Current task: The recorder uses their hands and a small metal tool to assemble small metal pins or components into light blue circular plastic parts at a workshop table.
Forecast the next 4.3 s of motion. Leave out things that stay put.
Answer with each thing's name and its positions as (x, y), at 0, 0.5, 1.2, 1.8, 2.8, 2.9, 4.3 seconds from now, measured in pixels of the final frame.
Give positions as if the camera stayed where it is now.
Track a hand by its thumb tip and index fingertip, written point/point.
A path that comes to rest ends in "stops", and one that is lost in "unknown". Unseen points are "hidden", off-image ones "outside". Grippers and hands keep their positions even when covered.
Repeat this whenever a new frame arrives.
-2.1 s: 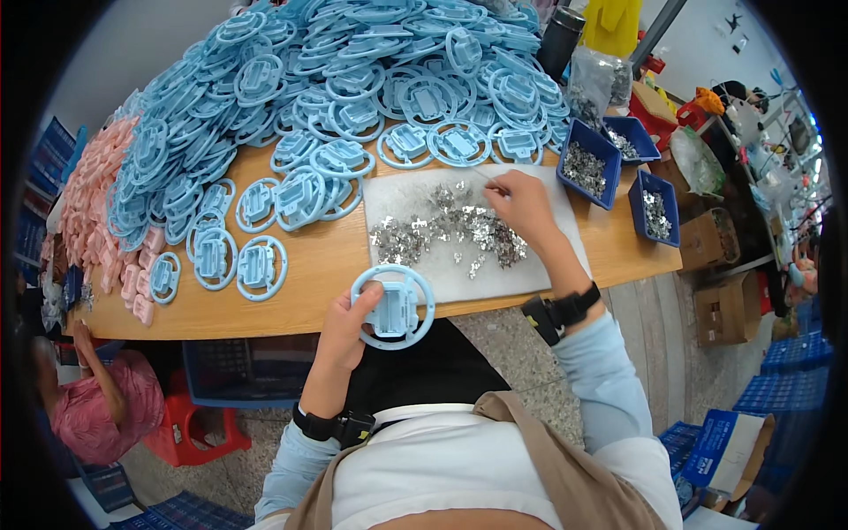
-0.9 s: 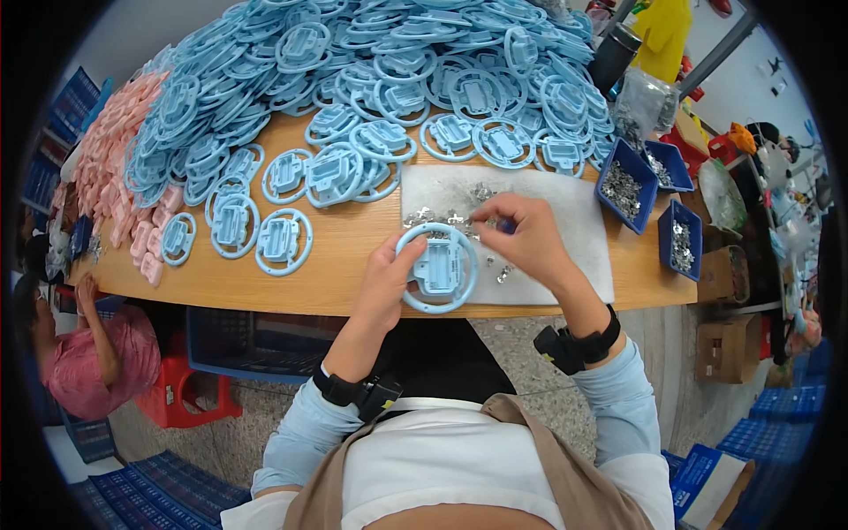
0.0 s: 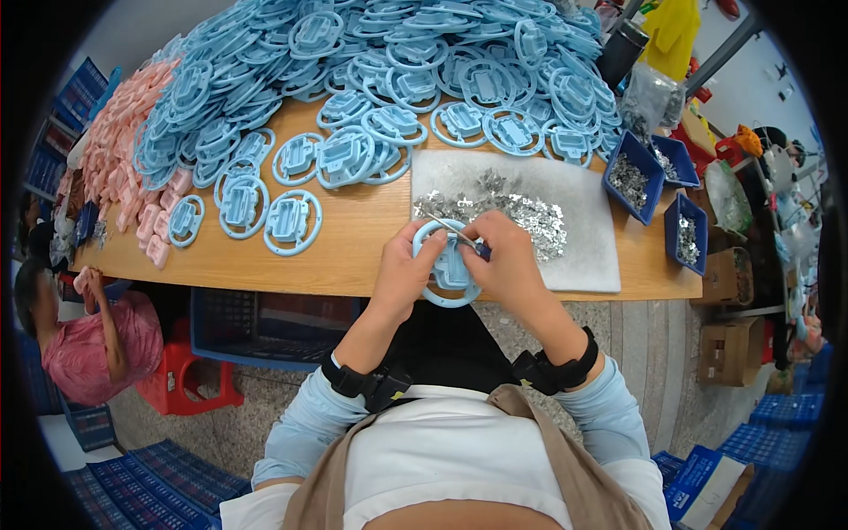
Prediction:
light blue plastic ring part: (448, 265) (439, 272) (356, 303) hidden hidden hidden hidden
light blue plastic ring part: (292, 221) (292, 221) (292, 221) (315, 254) (357, 269) (357, 268) (410, 281)
small blue-handled screwdriver: (460, 235) (472, 249) (384, 272) hidden (463, 191) (463, 190) (481, 243)
left hand: (444, 234)/(446, 231) (431, 242)/(432, 233) (340, 285)/(355, 283) (284, 319)/(292, 309) (337, 261)/(343, 251) (339, 260)/(344, 251) (393, 254)/(408, 252)
right hand: (468, 250)/(466, 236) (449, 259)/(450, 232) (363, 291)/(358, 258) (333, 306)/(333, 283) (470, 202)/(473, 200) (468, 201)/(472, 198) (467, 252)/(466, 241)

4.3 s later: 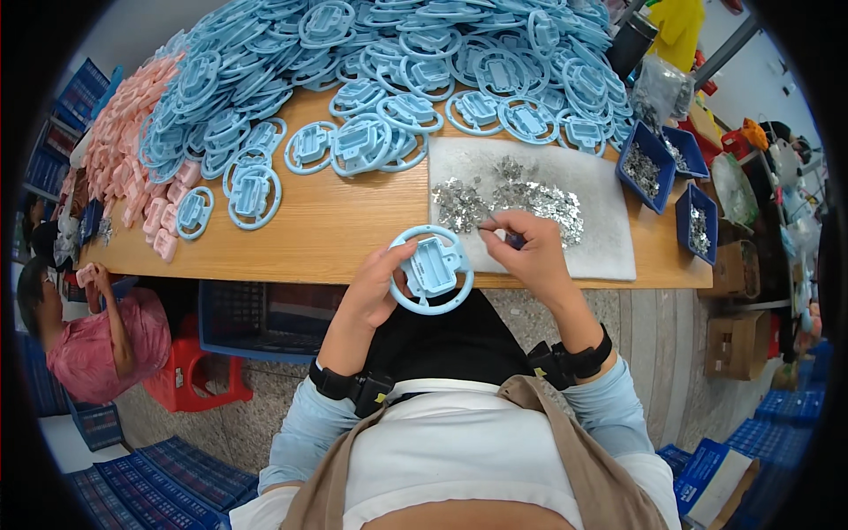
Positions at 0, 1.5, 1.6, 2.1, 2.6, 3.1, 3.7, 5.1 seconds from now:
light blue plastic ring part: (429, 269) (425, 274) (423, 273) (415, 269) (391, 252) (321, 297) (365, 266) (414, 241)
small blue-handled screwdriver: (501, 231) (426, 256) (436, 252) (436, 234) (408, 232) (338, 288) (373, 257) (450, 209)
left hand: (412, 241)/(426, 240) (423, 241)/(432, 247) (420, 238)/(429, 245) (407, 240)/(420, 240) (376, 240)/(385, 232) (308, 295)/(312, 277) (356, 257)/(359, 247) (408, 244)/(405, 229)
right hand: (487, 239)/(486, 228) (443, 261)/(436, 248) (444, 260)/(435, 244) (430, 250)/(423, 234) (423, 252)/(408, 221) (381, 299)/(341, 284) (407, 282)/(376, 256) (447, 219)/(449, 216)

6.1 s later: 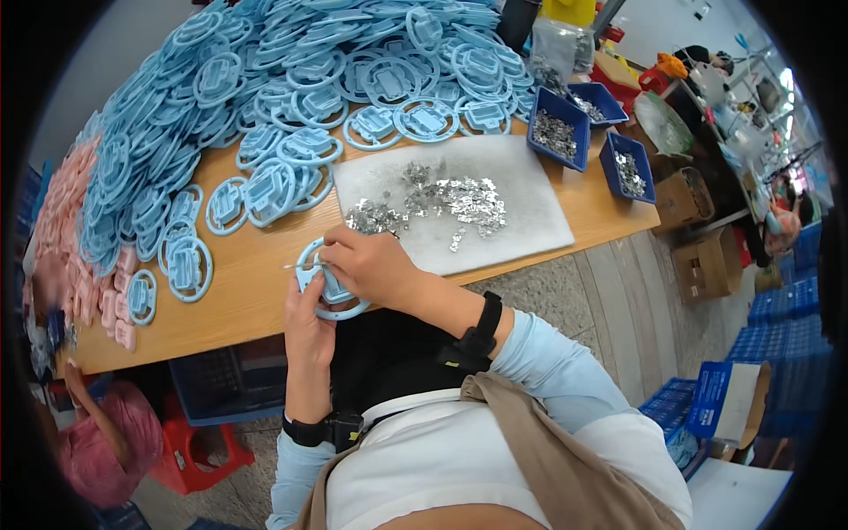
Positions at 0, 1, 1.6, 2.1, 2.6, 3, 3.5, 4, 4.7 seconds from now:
light blue plastic ring part: (333, 280) (325, 273) (324, 272) (320, 271) (341, 303) (333, 290) (333, 280) (353, 272) (351, 277)
small blue-handled screwdriver: (318, 266) (325, 260) (328, 258) (343, 260) (361, 263) (397, 187) (405, 188) (383, 223) (366, 240)
left hand: (318, 274)/(319, 255) (310, 271)/(310, 255) (310, 269)/(307, 256) (305, 272)/(303, 256) (314, 293)/(329, 286) (313, 278)/(320, 270) (308, 259)/(320, 255) (332, 249)/(344, 244) (336, 247)/(347, 245)
right hand: (334, 266)/(327, 255) (359, 289)/(328, 260) (357, 291)/(331, 259) (347, 281)/(324, 253) (355, 279)/(348, 277) (390, 207)/(386, 199) (411, 196)/(408, 189) (370, 234)/(370, 226) (362, 255)/(357, 242)

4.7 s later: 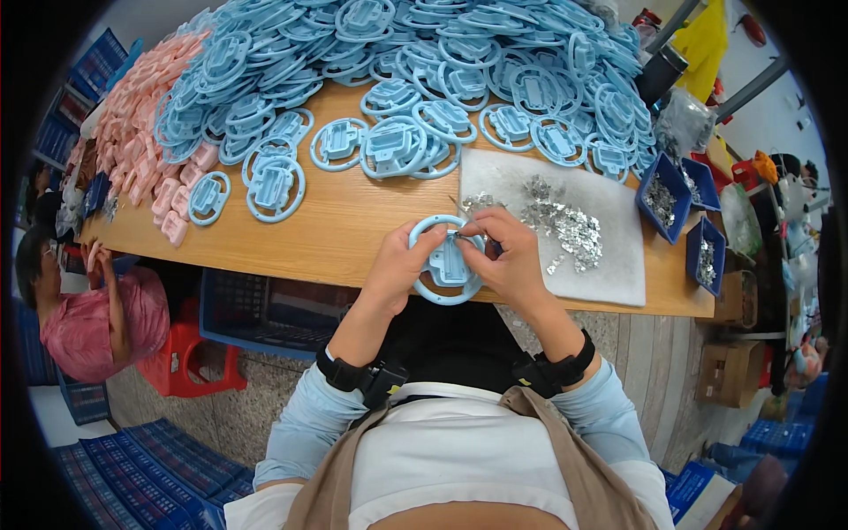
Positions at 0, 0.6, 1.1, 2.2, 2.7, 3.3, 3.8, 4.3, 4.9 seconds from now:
light blue plastic ring part: (276, 189) (276, 189) (276, 189) (276, 189) (303, 204) (420, 243) (397, 251) (426, 247) (446, 259)
small blue-handled screwdriver: (474, 231) (465, 249) (477, 239) (396, 306) (532, 238) (536, 203) (522, 199) (517, 182) (460, 244)
left hand: (443, 227)/(449, 227) (440, 235)/(445, 230) (431, 238)/(436, 232) (264, 221)/(243, 217) (270, 198)/(270, 196) (414, 237)/(416, 222) (388, 239)/(391, 231) (413, 226)/(420, 221) (425, 225)/(441, 224)
right hand: (466, 243)/(465, 229) (462, 256)/(460, 235) (452, 251)/(454, 226) (393, 316)/(393, 313) (517, 237)/(516, 226) (533, 215)/(532, 199) (529, 205)/(529, 199) (518, 190)/(517, 184) (466, 244)/(458, 230)

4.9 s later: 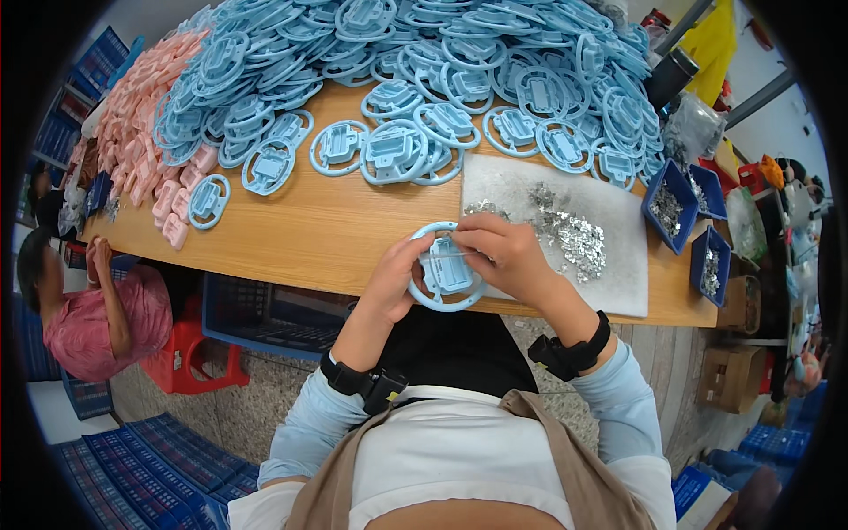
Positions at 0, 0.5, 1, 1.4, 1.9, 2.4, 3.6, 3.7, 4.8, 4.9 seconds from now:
light blue plastic ring part: (447, 266) (444, 275) (445, 276) (443, 277) (446, 270) (438, 265) (442, 308) (442, 300) (433, 273) (442, 274)
small blue-handled screwdriver: (461, 254) (453, 272) (450, 279) (458, 264) (464, 236) (450, 252) (514, 288) (536, 278) (563, 263) (554, 260)
left hand: (426, 234)/(442, 232) (428, 239)/(445, 242) (431, 241)/(448, 247) (442, 248)/(451, 250) (444, 258)/(451, 248) (430, 255)/(434, 247) (435, 300)/(441, 287) (432, 289)/(439, 277) (426, 275)/(432, 255) (431, 270)/(439, 255)
right hand: (467, 254)/(459, 240) (467, 261)/(456, 245) (472, 270)/(460, 257) (463, 265)/(455, 248) (459, 254)/(458, 235) (469, 287)/(451, 252) (498, 299)/(490, 281) (520, 284)/(517, 270) (550, 274)/(555, 269) (542, 269)/(551, 267)

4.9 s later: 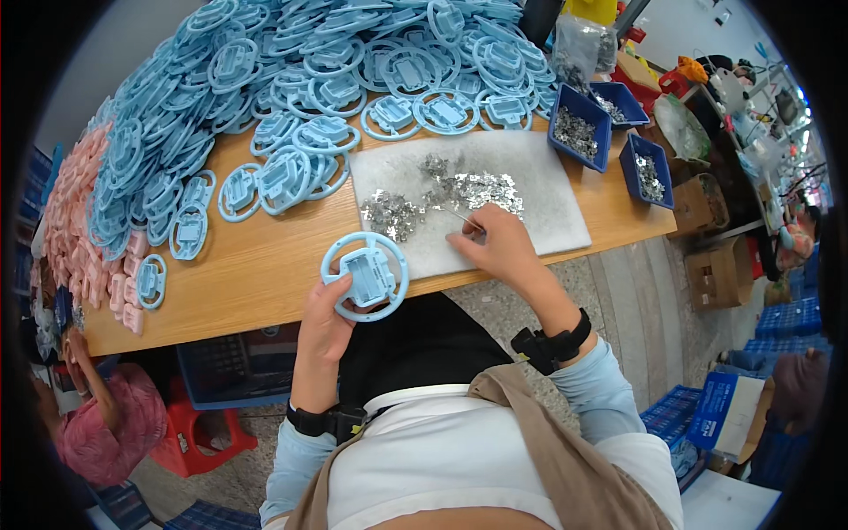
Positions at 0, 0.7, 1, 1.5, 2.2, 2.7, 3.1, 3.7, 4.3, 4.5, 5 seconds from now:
light blue plastic ring part: (364, 276) (377, 282) (376, 280) (375, 282) (336, 274) (333, 272) (332, 272) (328, 268) (327, 271) (330, 269) (338, 279)
small blue-handled screwdriver: (470, 224) (380, 246) (375, 246) (377, 247) (335, 269) (339, 255) (337, 259) (333, 255) (333, 257) (331, 256) (370, 254)
left hand: (346, 275)/(353, 259) (351, 264)/(369, 259) (350, 265)/(368, 257) (353, 266)/(368, 255) (316, 255)/(330, 249) (308, 256)/(320, 249) (306, 257)/(320, 250) (302, 258)/(316, 248) (303, 259)/(318, 250) (305, 259)/(316, 248) (302, 265)/(318, 253)
right hand: (461, 237)/(471, 232) (382, 257)/(385, 249) (376, 259)/(378, 250) (378, 258)/(380, 249) (353, 265)/(336, 252) (374, 278)/(341, 255) (369, 281)/(336, 261) (363, 290)/(334, 260) (360, 289)/(333, 258) (358, 288)/(331, 258) (361, 265)/(356, 235)

